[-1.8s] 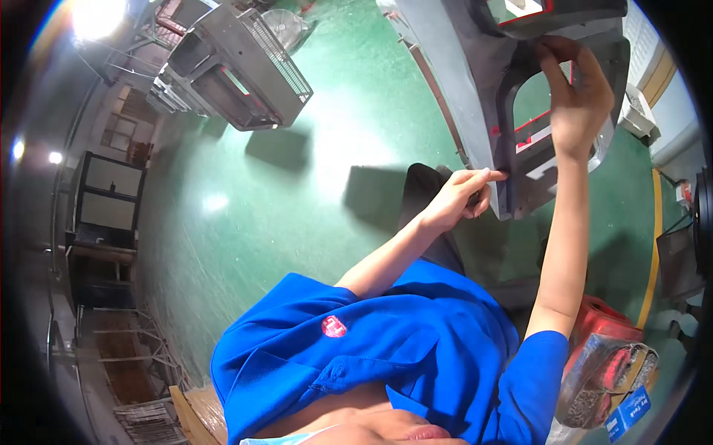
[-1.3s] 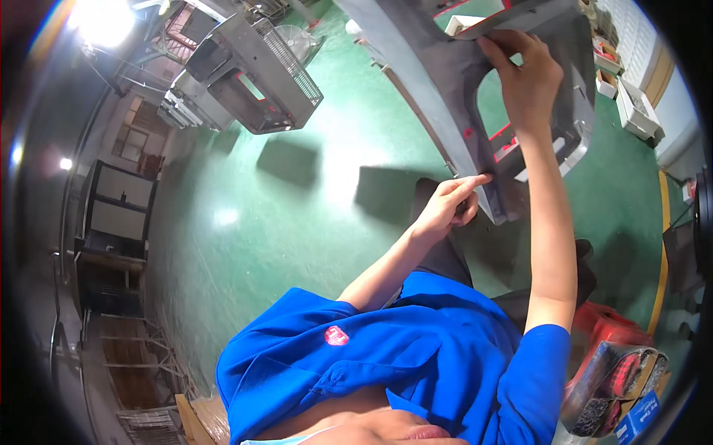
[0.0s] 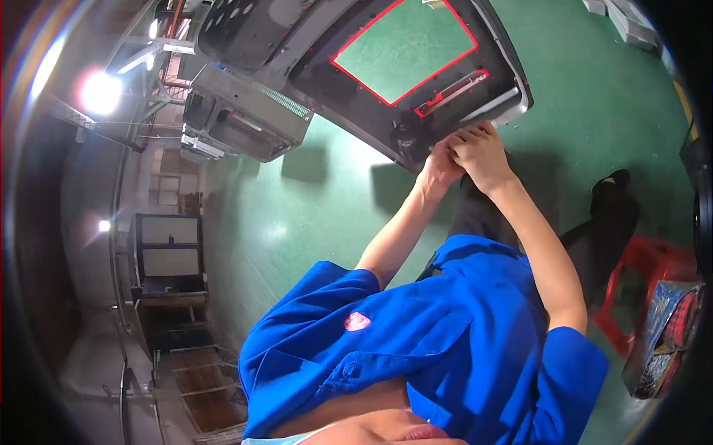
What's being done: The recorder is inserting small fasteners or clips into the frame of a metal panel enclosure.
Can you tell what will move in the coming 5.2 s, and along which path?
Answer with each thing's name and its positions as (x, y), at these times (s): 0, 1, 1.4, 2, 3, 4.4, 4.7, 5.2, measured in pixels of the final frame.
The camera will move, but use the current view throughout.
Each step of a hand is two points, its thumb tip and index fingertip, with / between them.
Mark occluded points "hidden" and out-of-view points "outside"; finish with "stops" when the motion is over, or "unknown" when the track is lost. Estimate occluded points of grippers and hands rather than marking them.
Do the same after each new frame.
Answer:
gray metal enclosure panel with red-edged openings: (390, 72) (385, 52) (386, 57) (388, 52) (390, 34) (364, 67) (345, 46) (366, 53)
left hand: (454, 132)/(468, 131) (460, 149)/(469, 147) (473, 132)/(477, 131) (474, 111)/(479, 106) (471, 107)/(480, 111) (457, 106)/(469, 105) (455, 105)/(462, 103) (461, 105)/(467, 111)
right hand: (458, 154)/(457, 151) (488, 7)/(489, 1) outside (474, 119)/(474, 114) outside outside outside outside

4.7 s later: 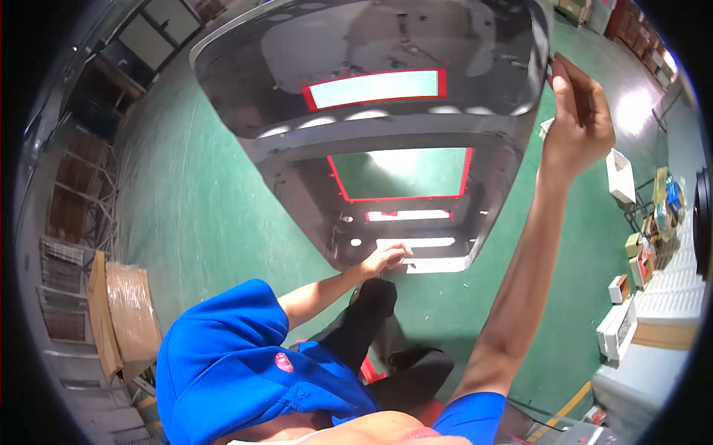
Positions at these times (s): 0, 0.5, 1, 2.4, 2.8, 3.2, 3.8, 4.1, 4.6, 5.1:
gray metal enclosure panel with red-edged openings: (384, 128) (415, 142) (406, 135) (417, 150) (405, 152) (401, 151) (364, 151) (366, 113) (361, 131) (384, 124)
handful of small metal fasteners: hidden hidden hidden (291, 159) (286, 143) (282, 147) (257, 181) (249, 172) (264, 184) (262, 181)
left hand: (404, 251)/(411, 256) (413, 250)/(412, 257) (405, 247)/(396, 268) (293, 150)/(295, 138) (289, 132)/(298, 120) (284, 135)/(292, 124) (247, 162)/(266, 146) (233, 157)/(256, 137) (253, 167)/(254, 153) (254, 166)/(256, 155)
right hand: (564, 77)/(568, 64) (581, 99)/(583, 86) (495, 227)/(486, 232) (353, 108)/(358, 105) (348, 97)/(350, 95) (346, 86)/(344, 85) (309, 224)/(318, 219) (241, 196)/(240, 185) (291, 129)/(295, 121) (291, 81)/(293, 73)

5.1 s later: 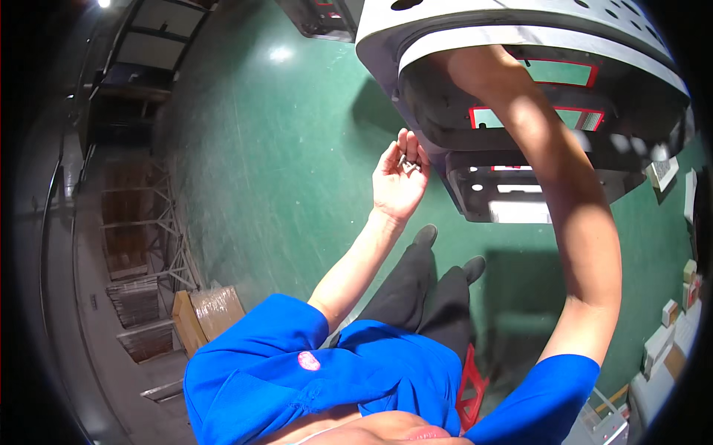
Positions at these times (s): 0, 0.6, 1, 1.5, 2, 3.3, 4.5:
gray metal enclosure panel with red-edged openings: (529, 100) (518, 183) (521, 211) (470, 266) stops
gray metal enclosure panel with red-edged openings: hidden hidden hidden (573, 427) (573, 427) (573, 427) (577, 443)
handful of small metal fasteners: (408, 166) (418, 162) (419, 161) (514, 333) (540, 410) hidden hidden
single silver fastener: hidden hidden hidden hidden hidden (494, 428) outside
left hand: (392, 146)/(396, 135) (406, 138)/(418, 129) (395, 137)/(410, 129) (485, 302)/(501, 294) (549, 407)/(554, 406) outside outside
right hand: (438, 48)/(437, 37) (462, 53)/(457, 38) (473, 69)/(473, 63) (470, 320)/(479, 319) (535, 429)/(535, 429) (493, 430)/(492, 426) outside

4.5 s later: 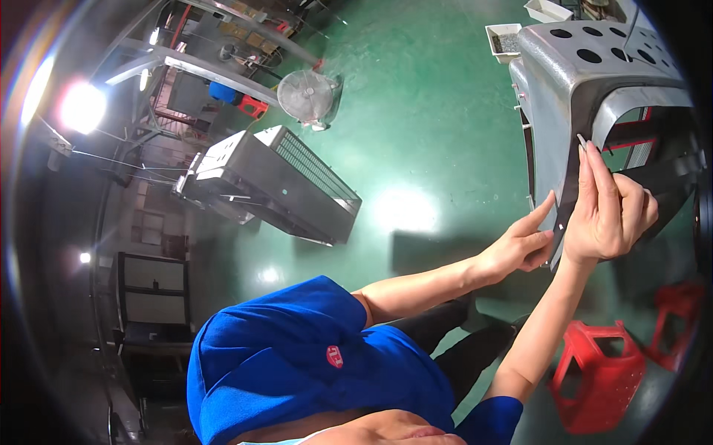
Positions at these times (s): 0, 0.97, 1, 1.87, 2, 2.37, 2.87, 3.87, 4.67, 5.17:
gray metal enclosure panel with red-edged openings: (602, 128) (523, 181) (523, 181) (523, 181) (523, 181) (523, 181) (529, 169) (546, 195) (571, 213) (556, 220)
handful of small metal fasteners: hidden hidden hidden hidden hidden hidden (553, 228) (581, 267) hidden hidden
left hand: (550, 232)/(552, 195) (470, 296)/(487, 307) (469, 303)/(485, 312) (550, 293)/(559, 290) (557, 285)/(567, 283) (562, 252)/(567, 240) (551, 210)/(556, 210) (579, 251)/(593, 239) (611, 325)/(619, 313) (588, 334)/(597, 327)
right hand: (585, 152)/(592, 143) (464, 325)/(466, 326) (461, 328)/(464, 329) (542, 319)/(550, 312) (547, 309)/(554, 300) (576, 299)/(583, 293) (663, 242)/(666, 236) (676, 179)/(674, 171) (627, 204)/(626, 199) (615, 200)/(614, 199)

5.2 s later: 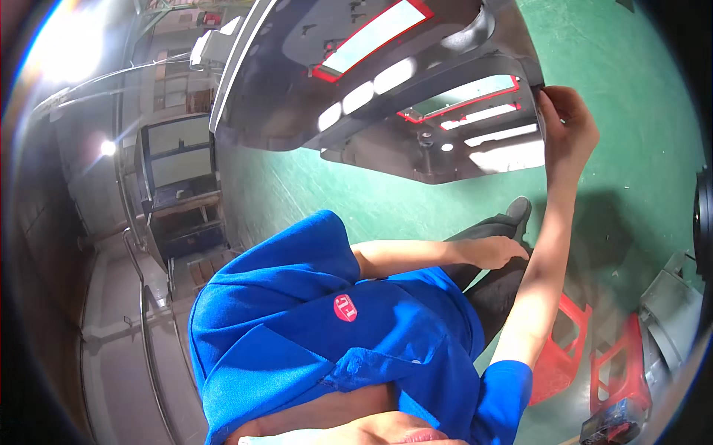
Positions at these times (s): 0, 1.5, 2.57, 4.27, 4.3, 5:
gray metal enclosure panel with red-edged openings: (390, 89) hidden hidden (436, 111) (433, 119) (413, 121)
left hand: (508, 258)/(524, 258) (551, 320)/(552, 316) (575, 380)/(575, 376) (477, 161)/(490, 156) (474, 158)/(487, 152) (477, 148)/(491, 146)
right hand: (541, 93)/(543, 92) (598, 443)/(598, 438) unknown

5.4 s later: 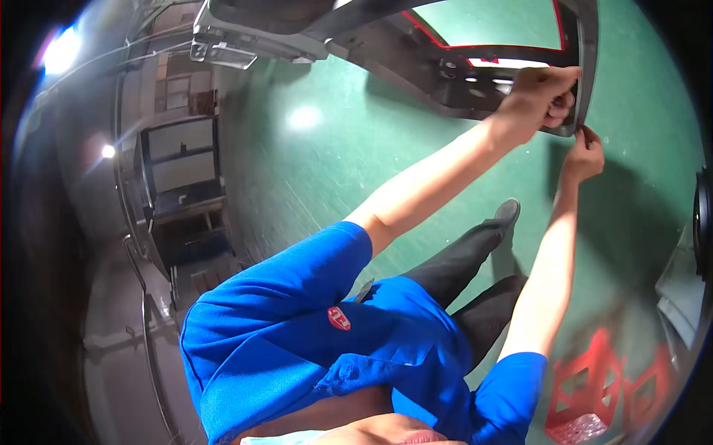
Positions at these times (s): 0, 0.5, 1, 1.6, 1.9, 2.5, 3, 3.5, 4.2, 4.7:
gray metal enclosure panel with red-edged openings: (457, 50) (449, 52) (396, 27) (402, 11) outside outside outside stops
handful of small metal fasteners: (557, 103) hidden hidden hidden hidden hidden hidden (630, 187) hidden hidden
small red cap: (583, 128) (585, 96) (566, 68) (558, 55) (554, 51) (557, 62) hidden hidden hidden hidden
left hand: (571, 75)/(585, 79) (530, 106)/(533, 111) (509, 99)/(511, 106) (513, 95)/(516, 101) (510, 97)/(512, 93) (503, 102)/(507, 100) (549, 121)/(554, 122) (652, 177)/(657, 183) unknown
right hand: (580, 127)/(583, 126) (584, 97)/(586, 95) (569, 71)/(569, 67) (560, 58)/(559, 54) (558, 54)/(558, 52) (560, 63)/(562, 63) (565, 113)/(565, 109) (656, 192)/(656, 191) unknown

